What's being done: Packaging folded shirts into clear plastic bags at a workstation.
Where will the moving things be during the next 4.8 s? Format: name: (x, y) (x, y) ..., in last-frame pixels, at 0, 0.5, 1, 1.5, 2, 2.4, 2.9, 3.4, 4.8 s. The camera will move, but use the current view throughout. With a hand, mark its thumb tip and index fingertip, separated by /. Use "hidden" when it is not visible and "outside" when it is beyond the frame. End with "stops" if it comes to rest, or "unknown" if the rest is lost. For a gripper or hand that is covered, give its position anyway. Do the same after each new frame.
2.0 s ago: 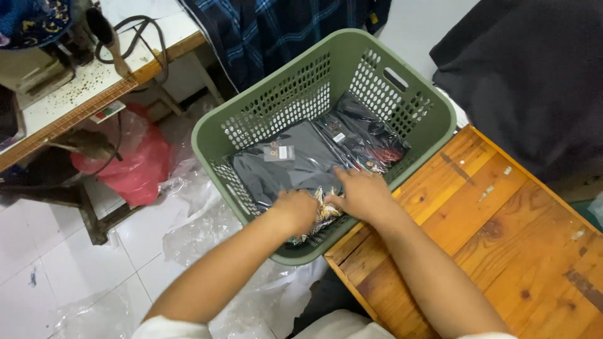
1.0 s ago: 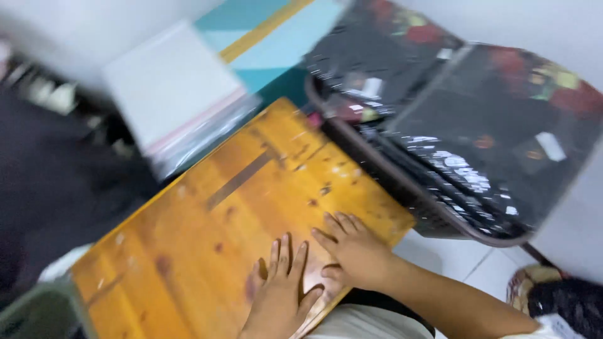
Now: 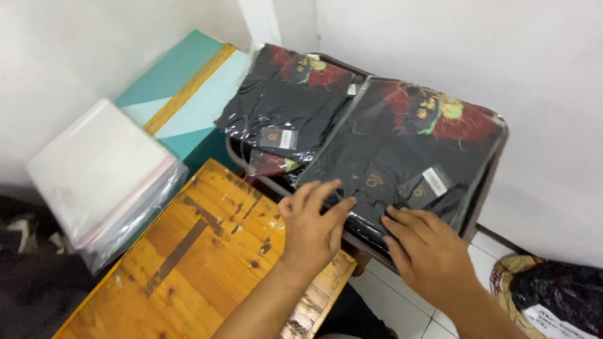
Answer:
black folded shirt with red print: (403, 155) (332, 208) (211, 306) (197, 310) (198, 302) (209, 301) (215, 320) (219, 318) (218, 329)
clear plastic bag: (403, 155) (331, 209) (206, 309) (189, 315) (188, 306) (200, 306) (203, 326) (207, 325) (201, 337)
left hand: (337, 215)/(354, 202) (278, 236)/(278, 226) (174, 321)/(189, 313) (163, 335)/(154, 310) outside/(140, 313) outside/(163, 330) outside/(143, 325) outside/(160, 323) outside/(165, 327)
right hand: (386, 238)/(384, 220) (280, 301)/(277, 272) (275, 269)/(275, 238) (250, 240)/(248, 231) (263, 218)/(254, 229) (279, 243)/(263, 225) (290, 226)/(268, 233) (275, 261)/(260, 249) (238, 244)/(227, 240)

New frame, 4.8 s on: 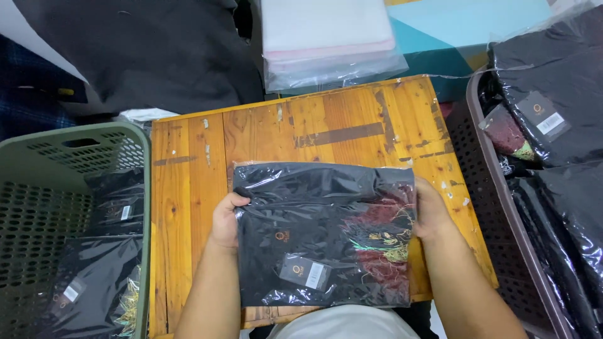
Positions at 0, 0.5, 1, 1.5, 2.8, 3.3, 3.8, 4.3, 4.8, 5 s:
black folded shirt with red print: (325, 235) (305, 216) (311, 212) (315, 198) (312, 190) (324, 181) (333, 177) stops
clear plastic bag: (325, 235) (312, 216) (313, 212) (316, 199) (315, 190) (276, 189) (197, 225) (213, 338) outside outside
left hand: (244, 203)/(258, 192) (244, 182)/(234, 189) (250, 225)/(243, 184) (255, 206)/(251, 181) (236, 186)/(246, 190) (173, 183)/(180, 186) (33, 277)/(70, 287) outside outside outside
right hand: (394, 183)/(383, 171) (407, 180)/(417, 166) (387, 188)/(392, 185) (404, 177)/(401, 178) (371, 200)/(378, 189) (392, 185)/(400, 183) (308, 261)/(314, 185) (211, 332)/(191, 306) outside outside

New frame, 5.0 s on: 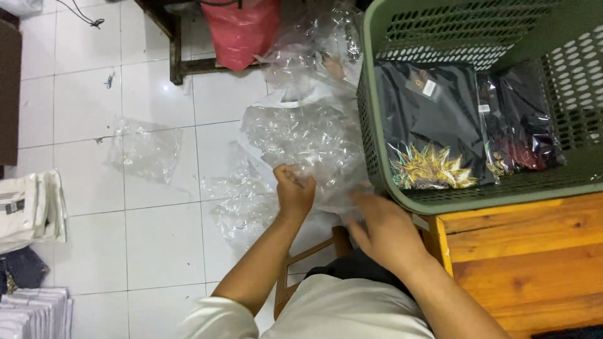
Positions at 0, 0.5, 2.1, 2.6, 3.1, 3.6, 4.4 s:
clear plastic bag: (322, 181) (319, 168) hidden hidden hidden hidden hidden
left hand: (312, 182)/(296, 171) (327, 188)/(317, 174) outside outside outside outside outside
right hand: (348, 219)/(352, 195) (350, 230)/(354, 206) outside outside outside outside outside

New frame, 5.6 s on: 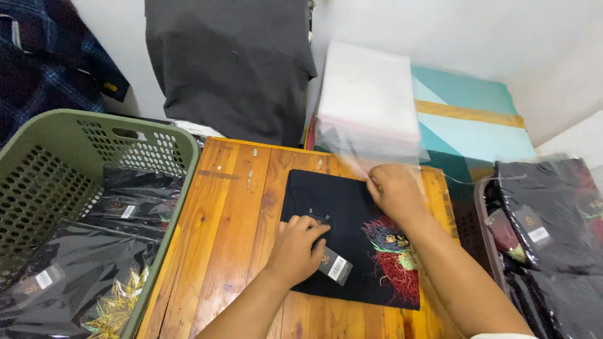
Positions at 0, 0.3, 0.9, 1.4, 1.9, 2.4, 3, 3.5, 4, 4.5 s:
black folded shirt with red print: (351, 235) (351, 235) (351, 235) (346, 236) (342, 264) (345, 269) (327, 270) stops
clear plastic bag: (372, 146) (370, 188) (373, 211) (323, 209) (342, 190) (350, 182) (354, 179) (344, 163) (341, 155) (338, 151)
left hand: (323, 241)/(329, 228) (333, 246)/(318, 213) (306, 239)/(317, 237) (236, 261)/(240, 251) (279, 214)/(280, 211) (298, 218)/(302, 216) (305, 219)/(315, 217) (281, 192)/(287, 183) (281, 191)/(280, 180) (280, 184)/(282, 178)
right hand: (370, 178)/(376, 183) (332, 235)/(336, 232) (392, 269)/(396, 246) (384, 246)/(426, 218) (379, 304)/(407, 280) (335, 332)/(331, 281) (365, 245)/(374, 232) (386, 202)/(387, 196) (387, 194)/(389, 188) (385, 197)/(387, 194)

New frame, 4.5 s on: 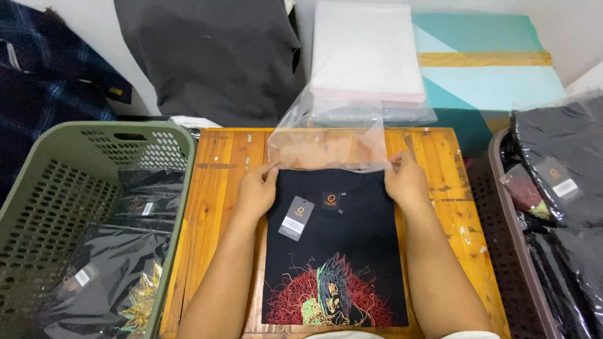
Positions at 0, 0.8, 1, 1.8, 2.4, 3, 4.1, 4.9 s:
clear plastic bag: (332, 124) (332, 124) (328, 124) (324, 131) (327, 137) (326, 138) (325, 146) (326, 151)
left hand: (275, 168)/(277, 161) (275, 166)/(287, 165) (270, 165)/(282, 163) (267, 181)/(273, 183) (272, 187)/(271, 178) (270, 186)/(274, 180) (274, 204)/(259, 176) (274, 193)/(276, 183)
right hand: (388, 166)/(391, 162) (390, 159)/(389, 156) (385, 158)/(385, 157) (385, 178)/(383, 174) (384, 185)/(386, 186) (376, 179)/(382, 157) (384, 194)/(381, 191) (369, 182)/(384, 161)

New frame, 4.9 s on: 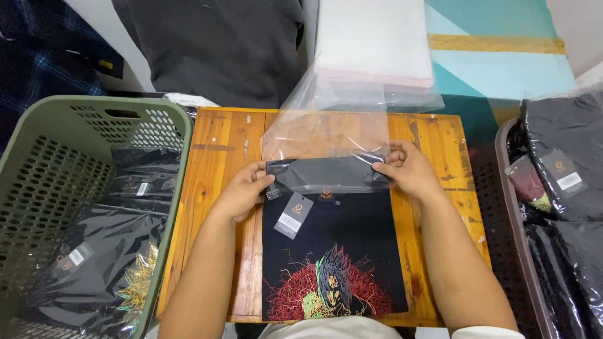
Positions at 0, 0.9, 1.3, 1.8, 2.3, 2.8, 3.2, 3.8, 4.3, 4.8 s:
black folded shirt with red print: (332, 237) (338, 239) (342, 241) (343, 243) (344, 244) (340, 232) (341, 244) (342, 242) (340, 240) (337, 240)
clear plastic bag: (330, 134) (351, 147) (354, 152) (354, 165) (353, 174) (347, 165) (346, 186) (346, 194) (342, 199) (336, 192)
left hand: (275, 175)/(277, 165) (284, 182)/(290, 165) (297, 197)/(292, 174) (299, 217)/(296, 190) (293, 223)/(291, 199) (288, 221)/(282, 190) (283, 248)/(280, 221) (283, 218)/(288, 222) (298, 248)/(282, 220) (289, 229)/(285, 206)
right hand: (373, 168)/(389, 146) (389, 186)/(386, 171) (393, 182)/(390, 160) (393, 203)/(399, 181) (393, 226)/(396, 193) (389, 213)/(402, 186) (392, 245)/(405, 218) (395, 229)/(395, 216) (392, 220)/(396, 194) (392, 224)/(394, 196)

